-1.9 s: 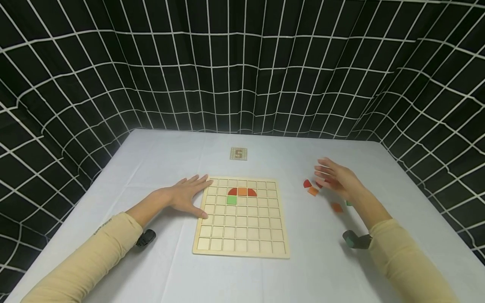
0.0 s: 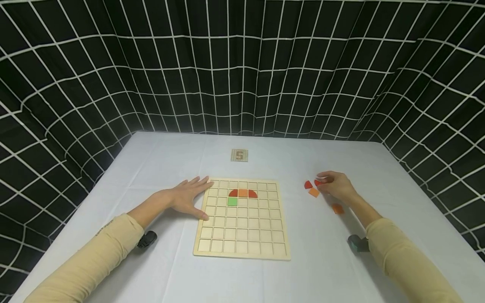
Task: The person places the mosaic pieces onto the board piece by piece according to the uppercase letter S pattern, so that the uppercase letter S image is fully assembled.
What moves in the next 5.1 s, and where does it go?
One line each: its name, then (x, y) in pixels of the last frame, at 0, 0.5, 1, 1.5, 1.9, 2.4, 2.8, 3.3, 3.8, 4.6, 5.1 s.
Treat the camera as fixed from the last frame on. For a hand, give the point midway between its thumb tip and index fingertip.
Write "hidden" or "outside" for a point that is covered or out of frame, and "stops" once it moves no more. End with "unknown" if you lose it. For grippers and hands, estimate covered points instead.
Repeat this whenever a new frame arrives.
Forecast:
red quarter-circle mosaic piece: (318, 183) (319, 183) (320, 184) (322, 180) (313, 183) (297, 188) (282, 194) (266, 200) (248, 207) (235, 208) (232, 210)
right hand: (322, 182) (322, 183) (322, 183) (324, 181) (315, 183) (299, 189) (284, 194) (268, 202) (251, 210) (239, 211) (237, 211)

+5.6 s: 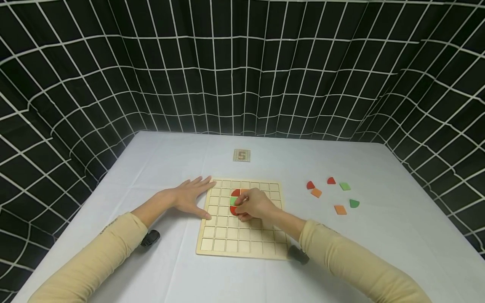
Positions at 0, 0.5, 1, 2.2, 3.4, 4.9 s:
right hand: (240, 210) (241, 212) (240, 211) (302, 173) (341, 185) (344, 209)

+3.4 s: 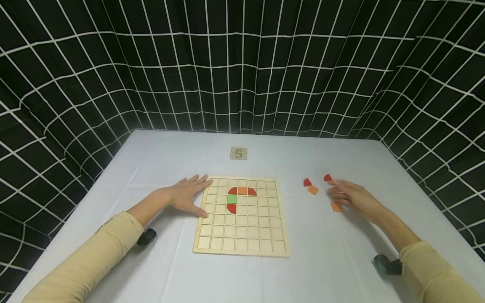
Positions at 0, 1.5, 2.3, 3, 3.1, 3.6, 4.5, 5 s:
orange square mosaic piece: (336, 207) (339, 207) (328, 199) (307, 197) (302, 196) (282, 197) (256, 205) (247, 207)
right hand: (337, 182) (341, 206) (330, 198) (306, 195) (302, 196) (282, 197) (256, 204) (247, 207)

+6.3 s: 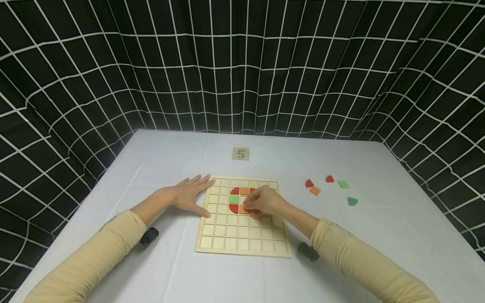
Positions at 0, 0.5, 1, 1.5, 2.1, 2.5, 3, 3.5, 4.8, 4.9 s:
dark green quarter-circle mosaic piece: (352, 201) (352, 201) (352, 201) (352, 201) (352, 201) (352, 201) (352, 201) (352, 201) (359, 193) (357, 191)
right hand: (249, 208) (254, 199) (278, 185) (311, 176) (348, 179) (363, 188) (370, 195) (364, 197) (363, 189) (361, 187)

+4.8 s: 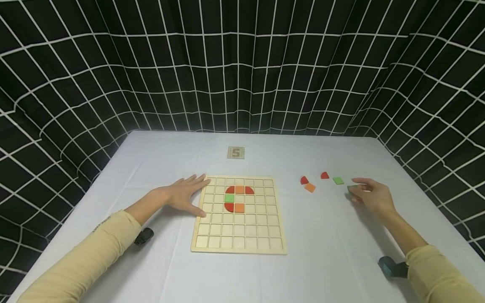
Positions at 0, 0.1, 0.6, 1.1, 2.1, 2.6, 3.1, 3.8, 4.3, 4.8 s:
dark green quarter-circle mosaic piece: (352, 189) (351, 187) (333, 185) (312, 187) (277, 194) (263, 199) (256, 202) (252, 208) stops
right hand: (357, 184) (355, 183) (336, 182) (316, 185) (280, 191) (266, 198) (257, 203) (253, 204) stops

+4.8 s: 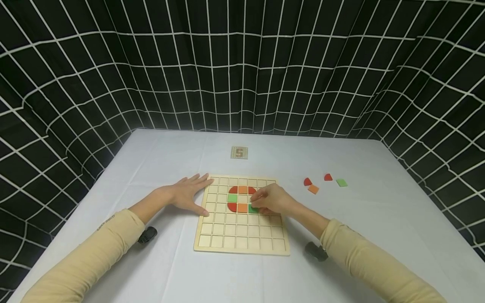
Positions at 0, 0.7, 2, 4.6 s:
light green square mosaic piece: (342, 183) (342, 183) hidden (324, 182)
right hand: (256, 204) (278, 188) (348, 170) (327, 182)

